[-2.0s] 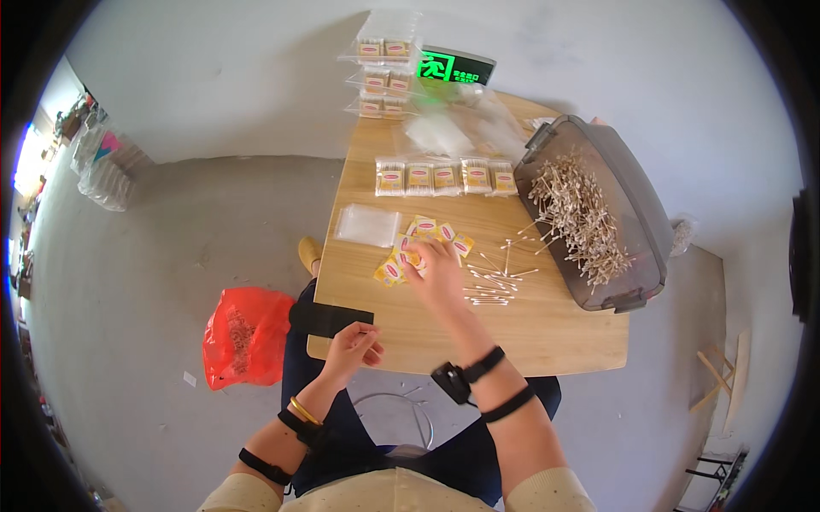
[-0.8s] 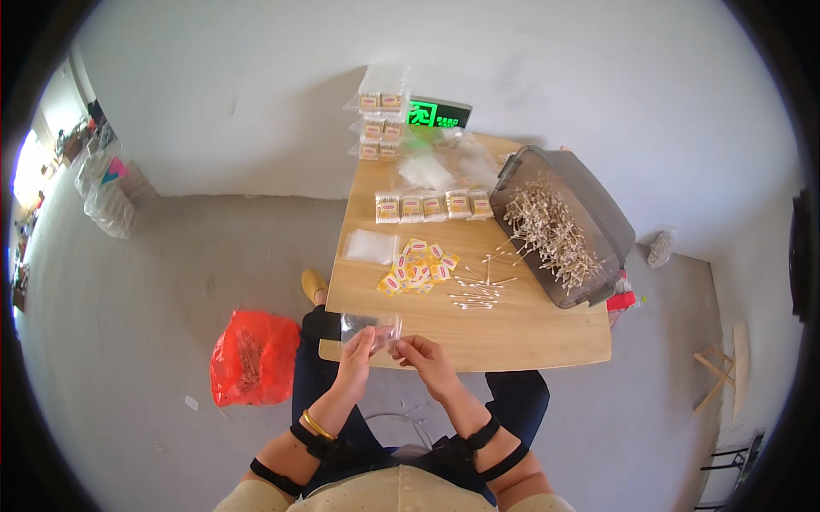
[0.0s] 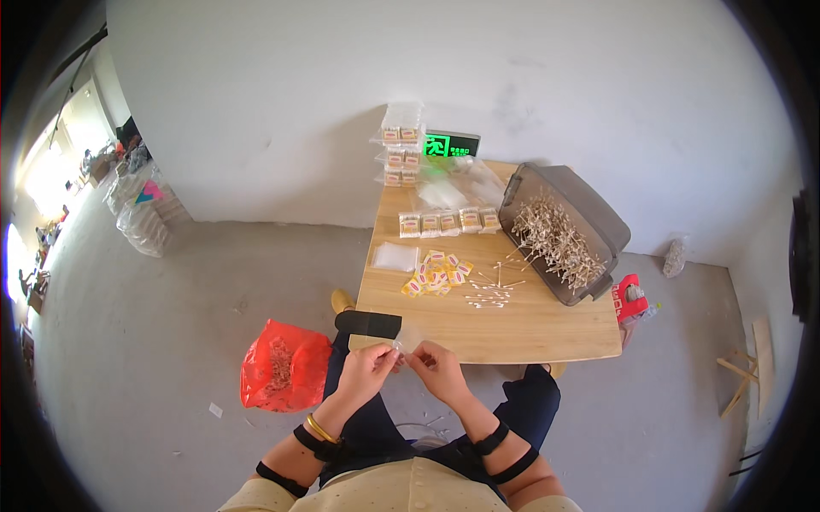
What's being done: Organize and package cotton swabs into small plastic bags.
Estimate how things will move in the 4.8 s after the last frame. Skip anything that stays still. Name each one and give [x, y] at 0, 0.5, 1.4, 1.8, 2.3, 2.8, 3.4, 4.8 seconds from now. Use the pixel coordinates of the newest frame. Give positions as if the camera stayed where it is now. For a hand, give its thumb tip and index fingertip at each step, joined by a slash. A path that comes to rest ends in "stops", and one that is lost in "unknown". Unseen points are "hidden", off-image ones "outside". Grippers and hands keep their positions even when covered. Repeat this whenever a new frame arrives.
small clear plastic bag: [405, 340] [393, 357] [327, 327] [337, 326] [345, 325] stops
left hand: [402, 360]/[394, 358] [406, 375]/[399, 323] [333, 341]/[330, 316] [343, 341]/[345, 315] [351, 344]/[354, 311] [405, 338]/[400, 304] [479, 334]/[474, 305] [474, 334]/[477, 307]
right hand: [407, 358]/[415, 361] [406, 358]/[411, 362] [413, 357]/[411, 366] [411, 364]/[410, 372] [408, 368]/[408, 375] [497, 319]/[498, 313] [489, 316]/[490, 313] [491, 304]/[491, 302]

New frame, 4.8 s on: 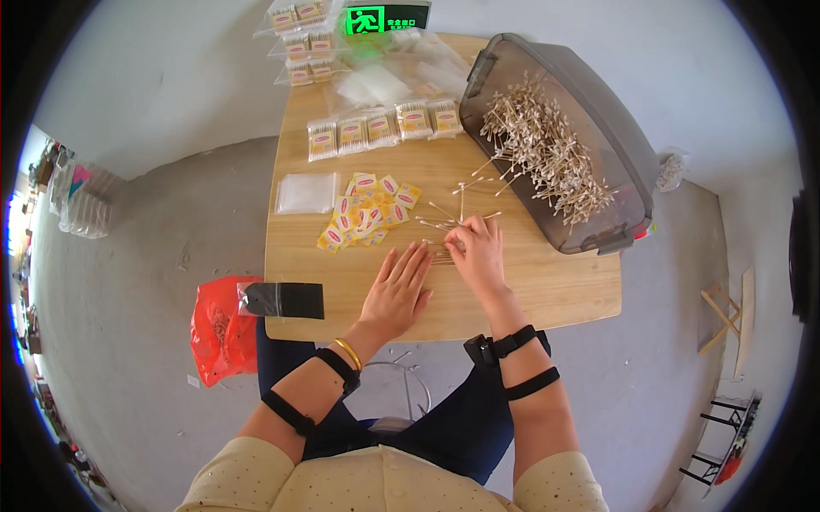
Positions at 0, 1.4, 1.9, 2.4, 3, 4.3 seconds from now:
right hand: [451, 243]/[451, 241] [448, 239]/[451, 234] [463, 233]/[465, 230] [455, 240]/[457, 238] [454, 236]/[455, 230] [438, 282]/[472, 237]

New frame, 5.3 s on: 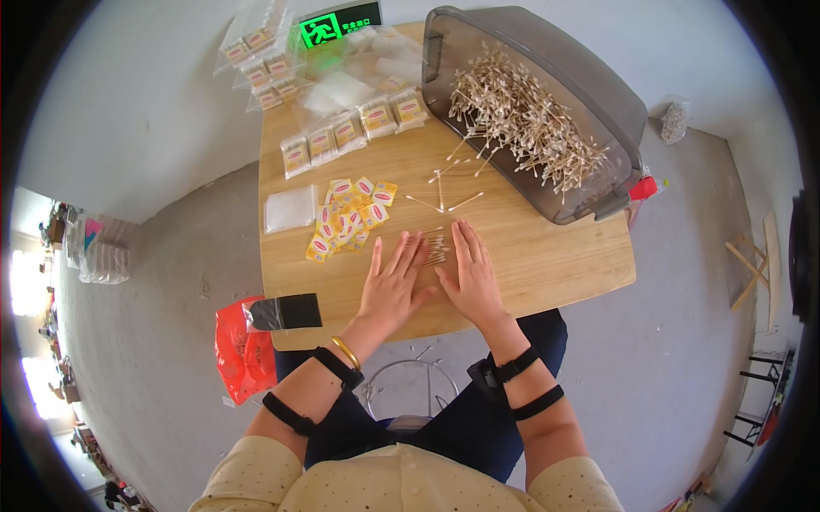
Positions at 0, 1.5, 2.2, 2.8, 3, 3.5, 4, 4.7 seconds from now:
left hand: [436, 289]/[425, 242] [418, 261]/[390, 214] [384, 274]/[397, 253] [387, 289]/[397, 273] stops
right hand: [440, 270]/[457, 223] [444, 244]/[444, 219] [452, 282]/[453, 259] [437, 298]/[426, 273] [435, 293]/[425, 270] [434, 284]/[425, 263] [435, 274]/[424, 257] [436, 262]/[425, 247]

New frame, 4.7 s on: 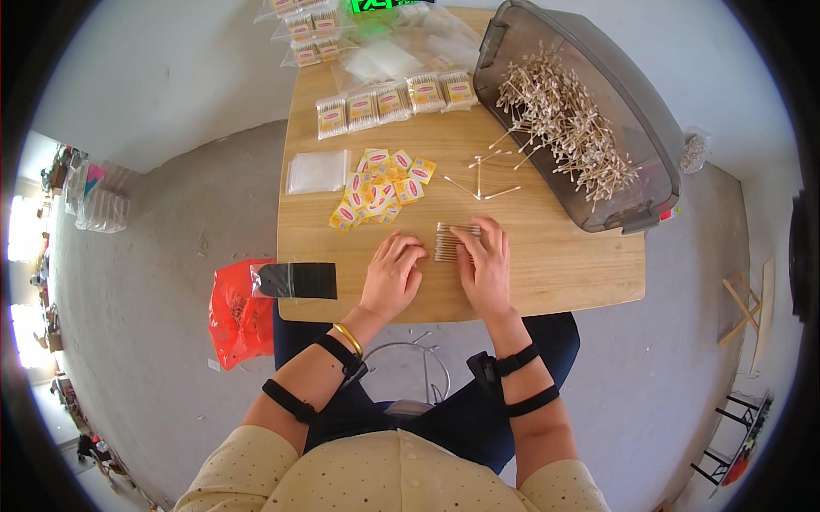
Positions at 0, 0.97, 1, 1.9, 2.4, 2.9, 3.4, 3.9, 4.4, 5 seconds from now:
single cotton swab: hidden hidden hidden [451, 256] [441, 344] [417, 405] [414, 418] [411, 420] [412, 409] [417, 377]
left hand: [412, 267]/[422, 255] [445, 269]/[436, 227] [446, 269]/[438, 228] [434, 260]/[429, 256] [418, 360]/[412, 334] [394, 413]/[390, 402] [383, 415]/[376, 413] [400, 425]/[392, 417] [403, 415]/[399, 406] [401, 382]/[400, 373]
right hand: [464, 248]/[457, 231] [461, 247]/[466, 227] [461, 245]/[465, 229] [449, 270]/[454, 260] [449, 349]/[452, 343] [428, 404]/[433, 396] [423, 421]/[428, 413] [425, 420]/[412, 418] [427, 412]/[416, 411] [426, 377]/[421, 374]

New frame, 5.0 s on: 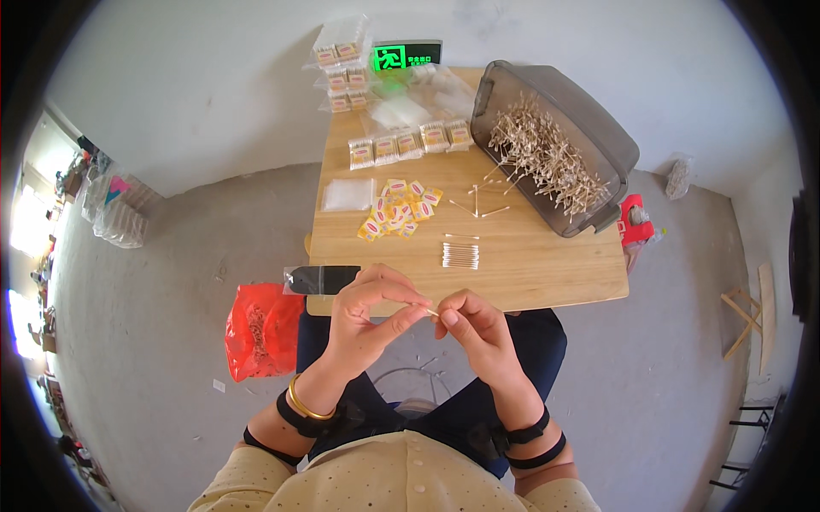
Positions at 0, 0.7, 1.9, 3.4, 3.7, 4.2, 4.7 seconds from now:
single cotton swab: [436, 314] [463, 234] hidden hidden hidden hidden hidden
left hand: [423, 313]/[423, 304] [427, 310]/[423, 291] [418, 275]/[422, 270] [417, 276]/[422, 270] [418, 276]/[423, 271] [423, 278]/[425, 265] [466, 284]/[440, 243]
right hand: [442, 316]/[437, 318] [471, 236]/[469, 233] [467, 284]/[460, 266] [469, 264]/[463, 253] [471, 255]/[464, 245] [471, 259]/[474, 236] [447, 279]/[469, 244]

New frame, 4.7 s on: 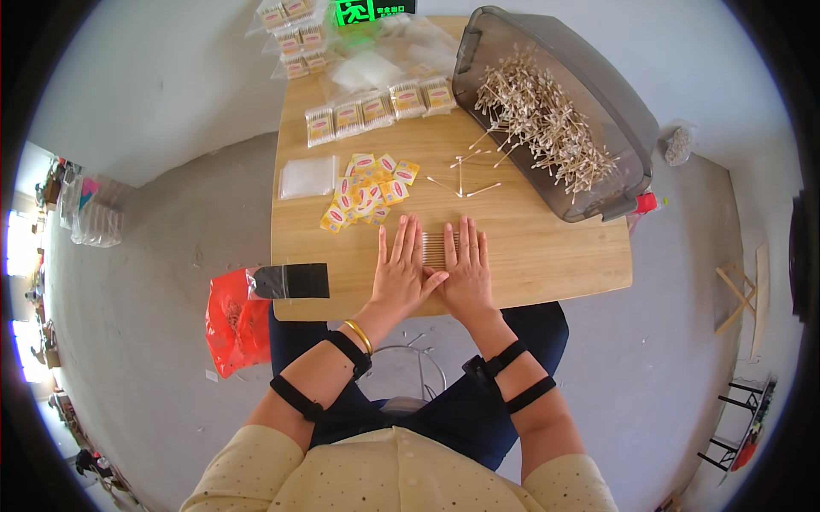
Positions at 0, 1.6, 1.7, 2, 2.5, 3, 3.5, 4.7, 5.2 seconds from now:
bunch of cotton swabs: [434, 250] [364, 264] [365, 264] [364, 265] [341, 270] [319, 274] [298, 278] [273, 282] [267, 283]
yellow paper label: hidden [355, 262] [356, 262] [358, 264] [334, 269] [311, 274] [290, 279] [271, 282] [267, 283]
left hand: [448, 275]/[416, 226] [365, 249]/[362, 244] [367, 249]/[364, 243] [334, 242]/[324, 238] [299, 281]/[288, 278] [292, 278]/[287, 282] [293, 279]/[287, 282] [280, 276]/[259, 263] [387, 287]/[382, 246]
right hand: [426, 268]/[451, 226] [361, 279]/[377, 237] stops

